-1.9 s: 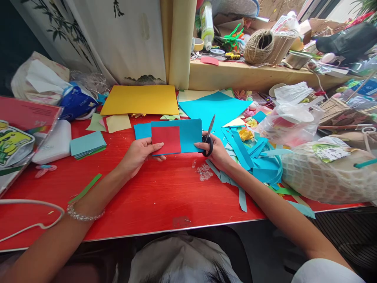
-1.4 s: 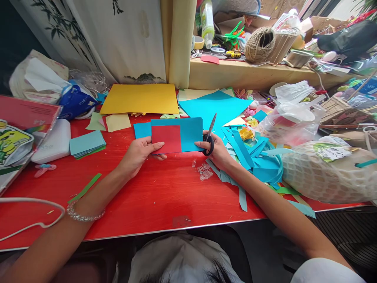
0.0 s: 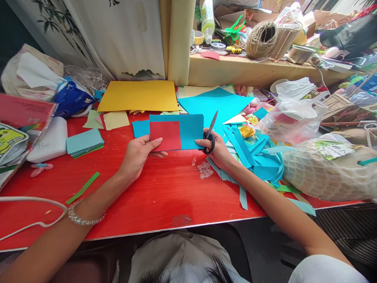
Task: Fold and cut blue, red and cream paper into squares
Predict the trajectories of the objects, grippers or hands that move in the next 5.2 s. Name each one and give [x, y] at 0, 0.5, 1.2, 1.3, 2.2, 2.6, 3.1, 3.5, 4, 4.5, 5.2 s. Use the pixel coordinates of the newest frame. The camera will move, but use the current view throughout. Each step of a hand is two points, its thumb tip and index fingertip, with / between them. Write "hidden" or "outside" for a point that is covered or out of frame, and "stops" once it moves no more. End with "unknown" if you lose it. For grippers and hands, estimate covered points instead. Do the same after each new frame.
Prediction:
red paper square: [166, 136] [161, 133] [145, 122] [148, 125] [157, 131] [157, 131] [156, 131] [160, 133] [161, 135] stops
folded blue paper: [177, 130] [173, 127] [161, 105] [163, 107] [172, 116] [173, 115] [172, 115] [176, 118] stops
black-handled scissors: [210, 134] [211, 132] [188, 159] [187, 159] [190, 157] stops
left hand: [164, 140]/[160, 144] [160, 137]/[159, 139] [146, 130]/[146, 130] [148, 132]/[149, 131] [156, 137]/[156, 138] [157, 138]/[158, 137] [156, 138]/[157, 137] [159, 139]/[160, 139] [160, 140]/[161, 141] stops
right hand: [197, 142]/[201, 133] [201, 133]/[203, 129] [179, 173]/[174, 159] [178, 173]/[175, 159] [178, 162]/[177, 159] [179, 161]/[183, 165] [178, 160]/[183, 166] [178, 159]/[185, 167] [178, 158]/[183, 165] [178, 156]/[187, 166] [183, 157]/[184, 162]

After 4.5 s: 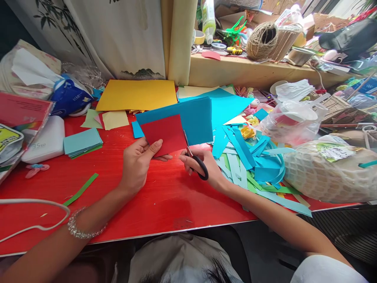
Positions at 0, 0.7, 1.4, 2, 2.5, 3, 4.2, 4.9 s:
red paper square: [164, 136] [165, 136] [168, 138] [170, 140] [171, 141] [161, 134] [170, 142] [174, 145]
folded blue paper: [180, 119] [180, 119] [182, 122] [183, 124] [185, 125] [176, 124] [184, 129] [187, 130]
left hand: [163, 141]/[163, 144] [163, 142]/[164, 144] [166, 143]/[168, 144] [168, 145]/[169, 145] [169, 145]/[170, 145] [161, 140]/[160, 142] [169, 145]/[171, 145] [173, 148]/[175, 148]
right hand: [180, 158]/[188, 167] [185, 158]/[185, 164] [183, 156]/[186, 163] [186, 158]/[191, 166] [187, 159]/[192, 166] [183, 159]/[187, 172] [183, 155]/[181, 173] [185, 151]/[188, 166]

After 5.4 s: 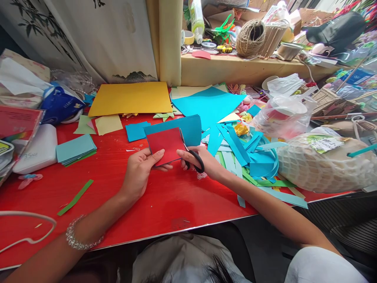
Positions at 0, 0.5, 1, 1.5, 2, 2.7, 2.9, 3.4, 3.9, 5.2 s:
red paper square: [166, 146] [166, 146] [166, 146] [168, 147] [170, 149] [174, 152] [174, 151] [173, 152] [173, 159] [150, 137]
folded blue paper: [177, 128] [177, 127] [178, 127] [179, 128] [177, 128] [171, 133] [171, 132] [173, 133] [181, 140] [169, 124]
black-handled scissors: [191, 153] [190, 154] [190, 153] [192, 151] [193, 149] [193, 148] [193, 148] [196, 144] [197, 142] [187, 157]
left hand: [165, 149]/[168, 151] [166, 150]/[168, 151] [166, 150]/[168, 152] [168, 152]/[170, 152] [171, 153]/[172, 152] [173, 156]/[175, 155] [173, 156]/[174, 155] [171, 155]/[173, 153] [169, 156]/[171, 154] [160, 148]/[161, 153]

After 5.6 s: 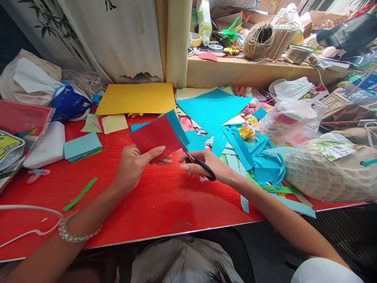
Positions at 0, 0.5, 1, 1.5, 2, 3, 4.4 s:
red paper square: [156, 138] [156, 139] [157, 139] [156, 138] [159, 141] [163, 144] [166, 148]
folded blue paper: [175, 126] [175, 126] [176, 127] [175, 126] [177, 129] [179, 133] [181, 138]
left hand: [165, 149]/[166, 156] [165, 149]/[166, 155] [166, 149]/[167, 156] [165, 149]/[166, 158] [167, 150]/[168, 160] [170, 154]/[170, 164] [173, 157]/[173, 168]
right hand: [181, 169]/[178, 165] [181, 168]/[177, 164] [181, 167]/[180, 168] [180, 165]/[184, 170] [179, 165]/[184, 169] [179, 161]/[188, 172] [179, 159]/[191, 174]

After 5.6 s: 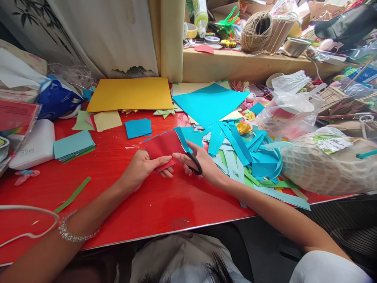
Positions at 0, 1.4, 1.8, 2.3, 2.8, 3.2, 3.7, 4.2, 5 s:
red paper square: [164, 149] [167, 151] [167, 152] [166, 150] [157, 140] [155, 139] hidden hidden hidden
folded blue paper: [176, 136] hidden hidden hidden [163, 156] [163, 150] [165, 152] [174, 156] [175, 151]
black-handled scissors: [190, 156] [190, 154] [190, 154] [190, 152] [264, 116] [266, 116] [182, 161] [184, 165] [186, 171]
left hand: [171, 157]/[172, 170] [174, 159]/[174, 173] [175, 159]/[175, 173] [174, 158]/[174, 169] [164, 148]/[165, 156] [163, 147]/[164, 153] [152, 149]/[158, 140] [158, 157]/[169, 144] [164, 146]/[167, 145]
right hand: [174, 155]/[177, 140] [175, 153]/[185, 160] [175, 154]/[185, 162] [178, 150]/[188, 161] [280, 93]/[258, 105] [273, 95]/[255, 106] [185, 166]/[181, 149] [181, 148]/[180, 158] [187, 143]/[201, 153]

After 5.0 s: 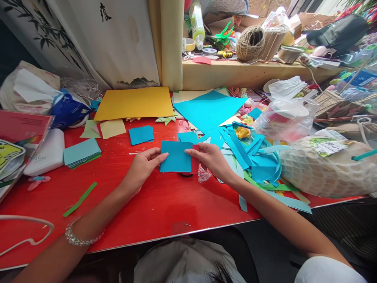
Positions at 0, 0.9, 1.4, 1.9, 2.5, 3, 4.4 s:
folded blue paper: [176, 156] [141, 136] [145, 137] [148, 138] [147, 136] [157, 132] [147, 133]
stack of bright blue paper squares: [141, 135] [141, 135] [141, 135] [140, 142] [136, 143] [148, 139] [138, 137]
left hand: [166, 152]/[169, 151] [135, 139]/[131, 139] [140, 140]/[136, 135] unknown
right hand: [187, 149]/[200, 158] [153, 138]/[157, 139] [150, 138]/[151, 134] [151, 139]/[152, 128] [148, 140]/[151, 124] [158, 128]/[159, 122] [151, 134]/[148, 123]

